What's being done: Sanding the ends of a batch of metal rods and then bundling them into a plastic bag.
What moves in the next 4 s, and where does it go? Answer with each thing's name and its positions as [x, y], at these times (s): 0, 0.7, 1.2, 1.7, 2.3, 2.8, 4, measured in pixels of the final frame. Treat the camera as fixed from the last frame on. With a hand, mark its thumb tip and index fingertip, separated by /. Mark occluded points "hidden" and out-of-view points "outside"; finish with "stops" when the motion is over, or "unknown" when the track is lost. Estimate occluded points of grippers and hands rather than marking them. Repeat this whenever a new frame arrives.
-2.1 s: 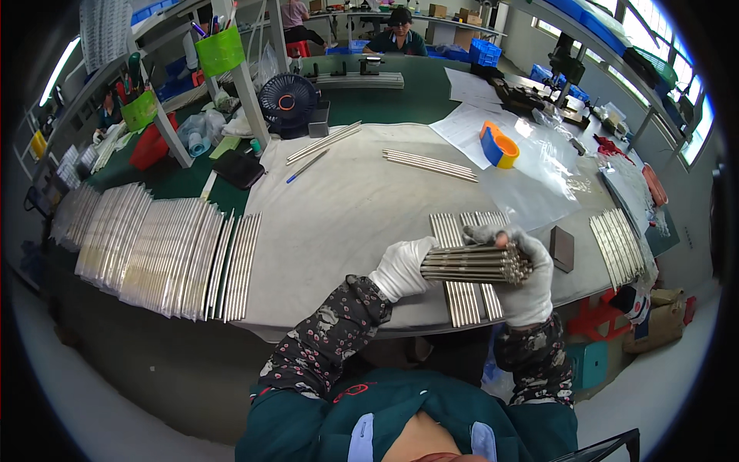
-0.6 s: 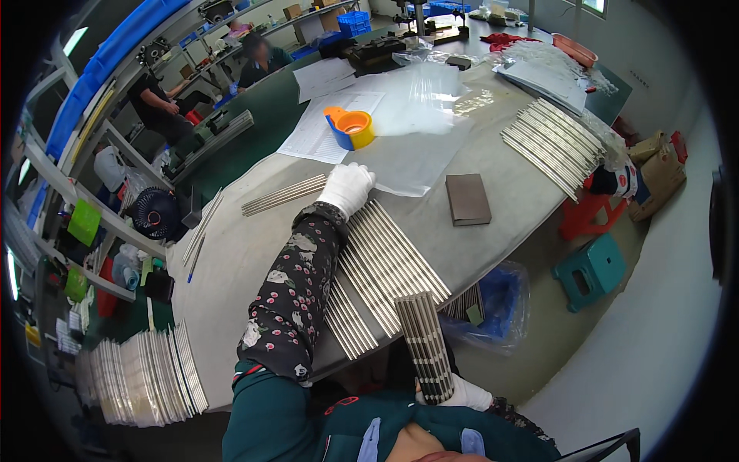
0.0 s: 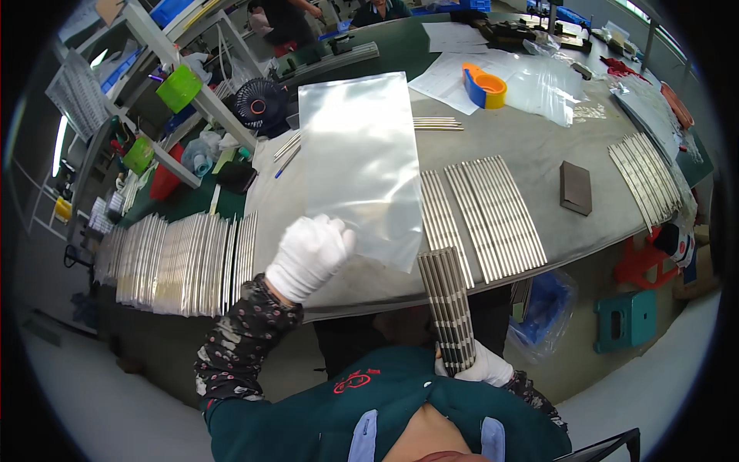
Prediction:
bundle of metal rods: [447, 310] [432, 319] [419, 278] [349, 196] [353, 199] [356, 200] [354, 205]
clear plastic bag: [360, 171] [352, 264] stops
left hand: [339, 240]/[336, 244] [392, 301]/[426, 286] [427, 268]/[416, 248] [380, 193]/[353, 157] [367, 176]/[349, 151] [367, 177]/[343, 150] [356, 177]/[339, 158]
right hand: [449, 383]/[438, 363] [441, 380]/[423, 356] [447, 258]/[416, 285] [351, 187]/[339, 145] [358, 170]/[360, 146] [361, 161]/[366, 147] [353, 167]/[352, 152]

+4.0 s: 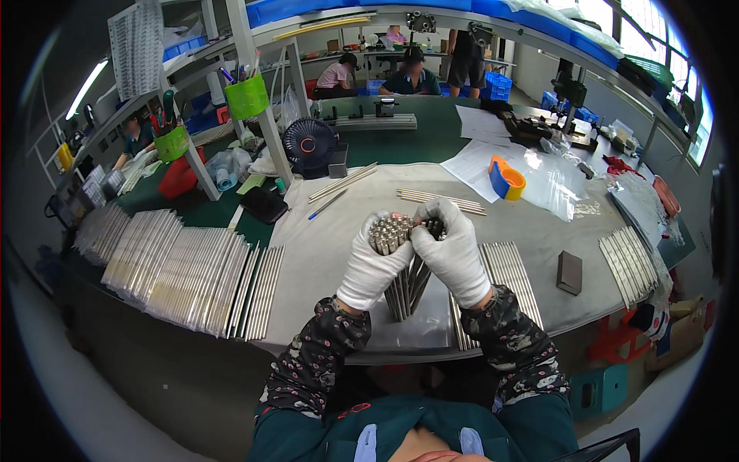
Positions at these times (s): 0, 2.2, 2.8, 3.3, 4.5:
left hand: [413, 240]/[400, 220] [411, 243]/[402, 228] [411, 247]/[405, 229] [414, 248]/[403, 230] [435, 287]/[421, 244]
right hand: [413, 231]/[414, 217] [404, 232]/[402, 216] [405, 234]/[399, 223] [404, 236]/[395, 225] [402, 263]/[399, 189]

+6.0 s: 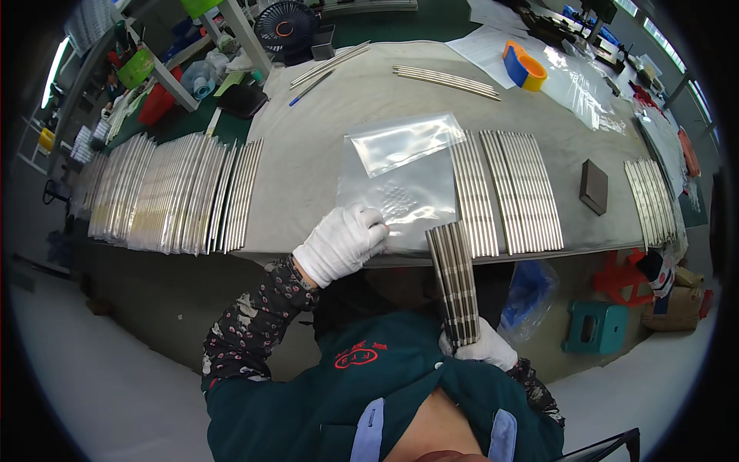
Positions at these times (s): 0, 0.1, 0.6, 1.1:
bundle of metal rods: [454, 284] [442, 286] [434, 276] [449, 261]
clear plastic bag: [401, 182] [399, 180] [389, 175] [407, 218]
left hand: [374, 249]/[384, 231] [375, 242]/[379, 230] [408, 240]/[404, 229] [372, 268]/[366, 268]
right hand: [453, 358]/[443, 332] [447, 357]/[439, 335] [443, 350]/[434, 323] [458, 321]/[439, 296]

